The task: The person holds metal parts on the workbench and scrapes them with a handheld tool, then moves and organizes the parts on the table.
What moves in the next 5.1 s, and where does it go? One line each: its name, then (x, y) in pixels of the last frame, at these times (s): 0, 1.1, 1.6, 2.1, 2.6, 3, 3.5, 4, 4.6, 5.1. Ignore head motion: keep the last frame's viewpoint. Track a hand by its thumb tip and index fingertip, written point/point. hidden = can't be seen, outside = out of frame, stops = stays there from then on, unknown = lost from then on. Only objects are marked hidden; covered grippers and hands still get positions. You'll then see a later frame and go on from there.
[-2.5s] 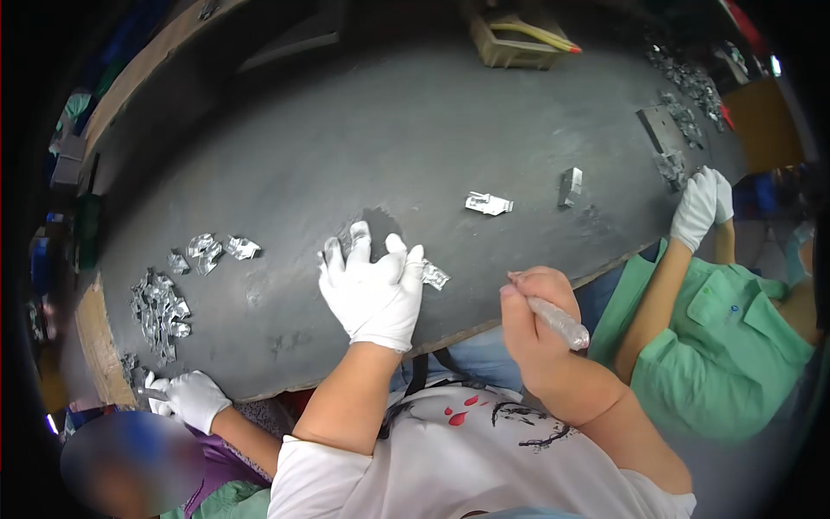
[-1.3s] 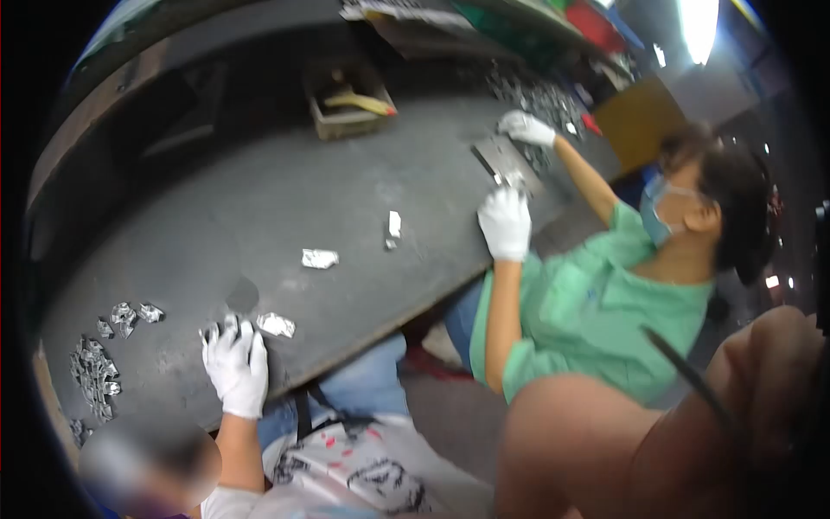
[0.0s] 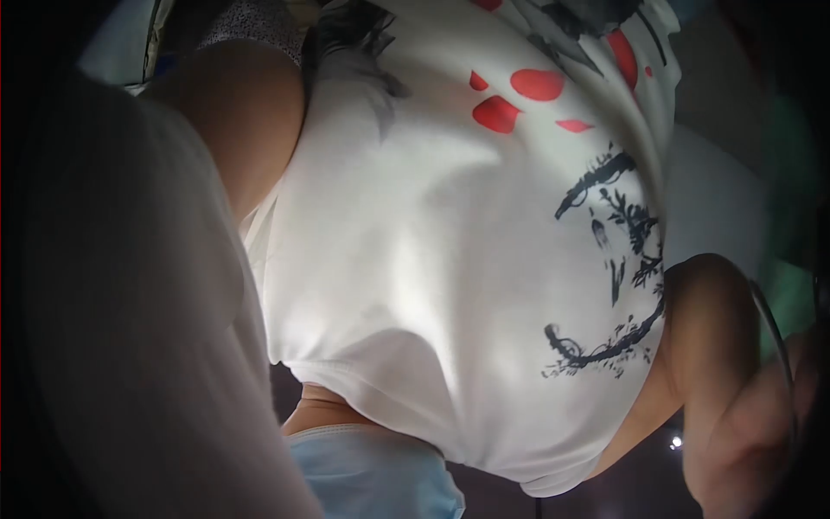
metal file with wrapped handle: (776, 340) (743, 356) (742, 357) (751, 351) (738, 473) (729, 492) (644, 499) hidden hidden hidden
right hand: (742, 309)/(749, 283) (723, 335)/(723, 318) (725, 353)/(724, 338) (726, 316)/(725, 300) (731, 387)/(736, 368) (718, 390)/(724, 366) unknown

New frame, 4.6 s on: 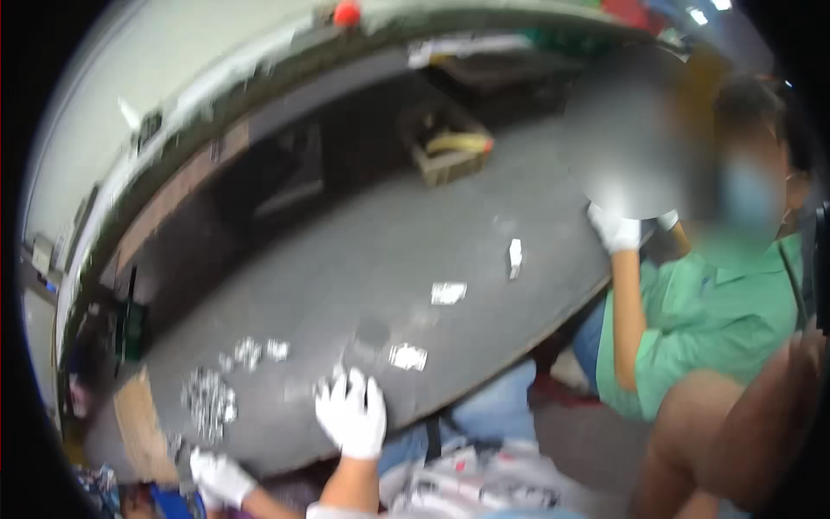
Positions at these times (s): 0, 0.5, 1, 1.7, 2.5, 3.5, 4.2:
metal file with wrapped handle: hidden (575, 308) (742, 347) hidden hidden (549, 314) (485, 328)
right hand: (631, 324)/(629, 315) (543, 325)/(548, 311) (599, 346)/(594, 311) unknown

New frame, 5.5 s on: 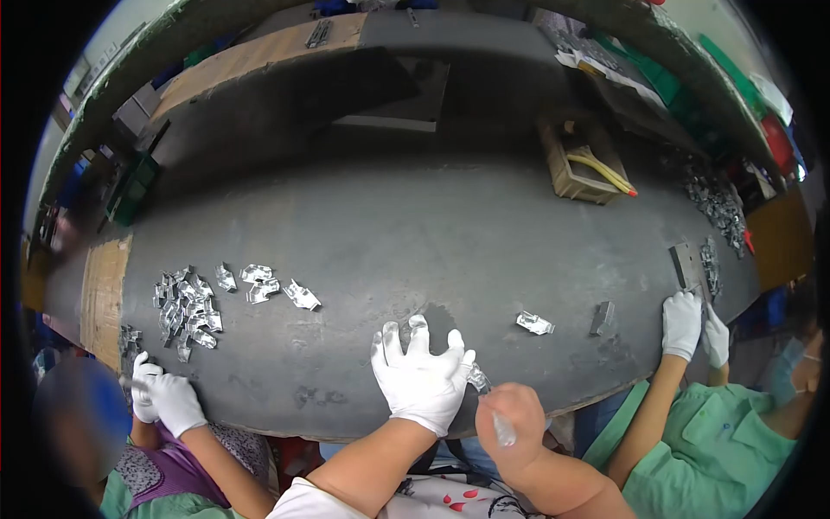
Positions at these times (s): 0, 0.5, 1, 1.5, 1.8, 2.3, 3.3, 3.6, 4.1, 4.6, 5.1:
metal file with wrapped handle: (499, 423) (540, 376) (592, 386) (485, 359) (571, 380) (497, 394) (555, 373) (562, 369) (577, 390) (609, 301) (540, 368)
shiny metal bracket: (477, 378) (475, 377) (428, 366) (320, 316) (320, 316) (320, 316) (320, 316) (320, 316) (320, 316) hidden hidden
shiny metal bracket: (534, 323) (534, 323) (534, 323) (463, 375) (469, 377) (474, 370) (478, 375) (478, 375) (477, 375) (290, 303) (313, 317)
shiny metal bracket: (603, 318) (603, 318) (603, 318) (603, 318) (603, 318) (603, 318) (603, 318) (603, 318) (603, 318) (597, 304) (460, 354)
shiny metal bracket: hidden hidden hidden hidden hidden hidden (611, 311) (611, 311) (611, 311) (615, 301) (522, 360)
left hand: (464, 357)/(456, 339) (465, 356)/(457, 340) (409, 346)/(409, 335) (422, 374)/(410, 351) (443, 369)/(428, 351) (466, 354)/(454, 339) (467, 355)/(456, 341) (470, 353)/(456, 337) (465, 354)/(456, 340) (345, 326)/(323, 294) (456, 350)/(443, 324)
right hand: (483, 403)/(487, 402) (504, 381)/(518, 373) (560, 374)/(567, 360) (486, 379)/(492, 363) (536, 380)/(543, 369) (487, 380)/(490, 378) (513, 370)/(523, 364) (531, 370)/(541, 359) (533, 386)/(537, 380) (589, 321)/(597, 310) (532, 383)/(537, 371)

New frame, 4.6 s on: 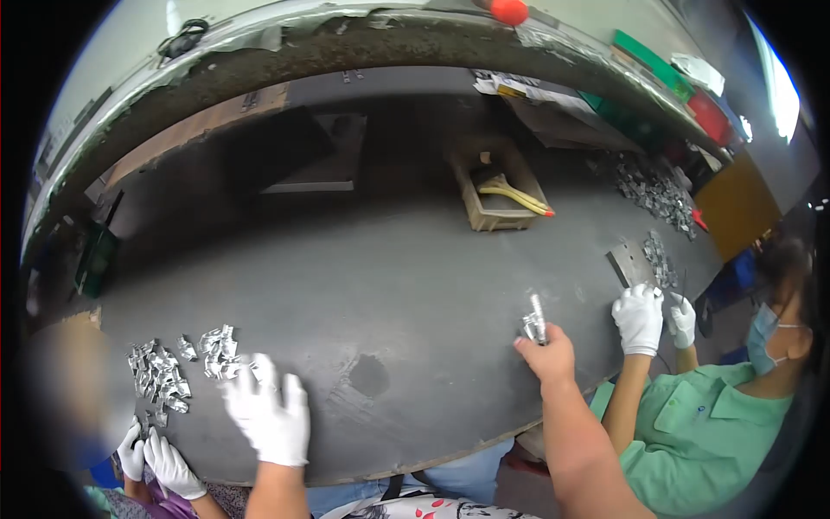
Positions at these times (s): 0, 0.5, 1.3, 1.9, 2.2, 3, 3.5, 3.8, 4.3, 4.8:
metal file with wrapped handle: (539, 322) (478, 397) (473, 415) (453, 398) (450, 391) (432, 450) (492, 398) (458, 407) (532, 392) (449, 398)
shiny metal bracket: (529, 327) (393, 398) (404, 418) (402, 415) (403, 415) (408, 415) (408, 413) (408, 413) (364, 414) (264, 370)
shiny metal bracket: (537, 324) (435, 398) (435, 398) (435, 398) (435, 398) (435, 398) (435, 398) (435, 398) (435, 398) (395, 426)
left hand: (287, 383)/(264, 358) (389, 393)/(373, 372) (389, 399)/(379, 385) (388, 397)/(376, 384) (387, 397)/(377, 384) (392, 397)/(380, 385) (391, 399)/(380, 385) (394, 395)/(381, 384) (347, 394)/(340, 383) (387, 407)/(374, 390)
right hand: (521, 345)/(530, 333) (472, 412)/(477, 400) (432, 420)/(439, 410) (415, 409)/(424, 405) (415, 406)/(421, 404) (411, 441)/(411, 428) (463, 400)/(474, 389) (417, 422)/(423, 413) (509, 409)/(511, 396) (439, 417)/(445, 410)

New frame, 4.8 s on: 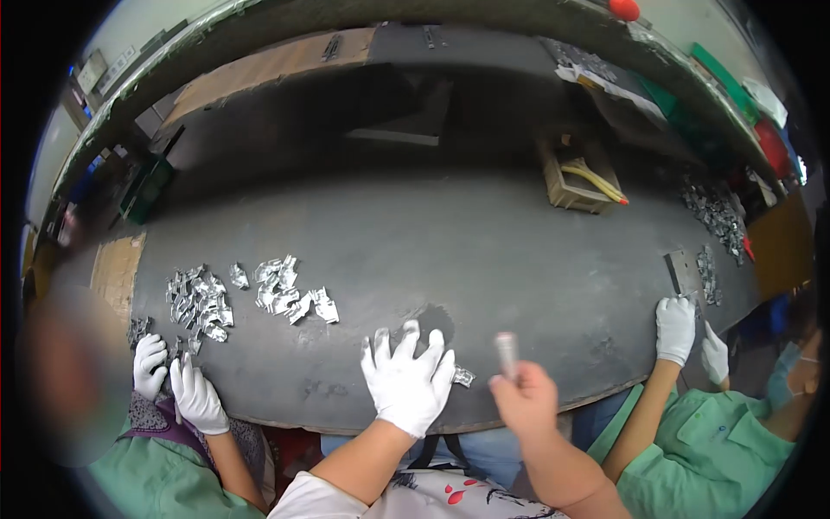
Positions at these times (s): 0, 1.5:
metal file with wrapped handle: (508, 361) (478, 416)
right hand: (495, 379)/(501, 373) (456, 403)/(463, 390)

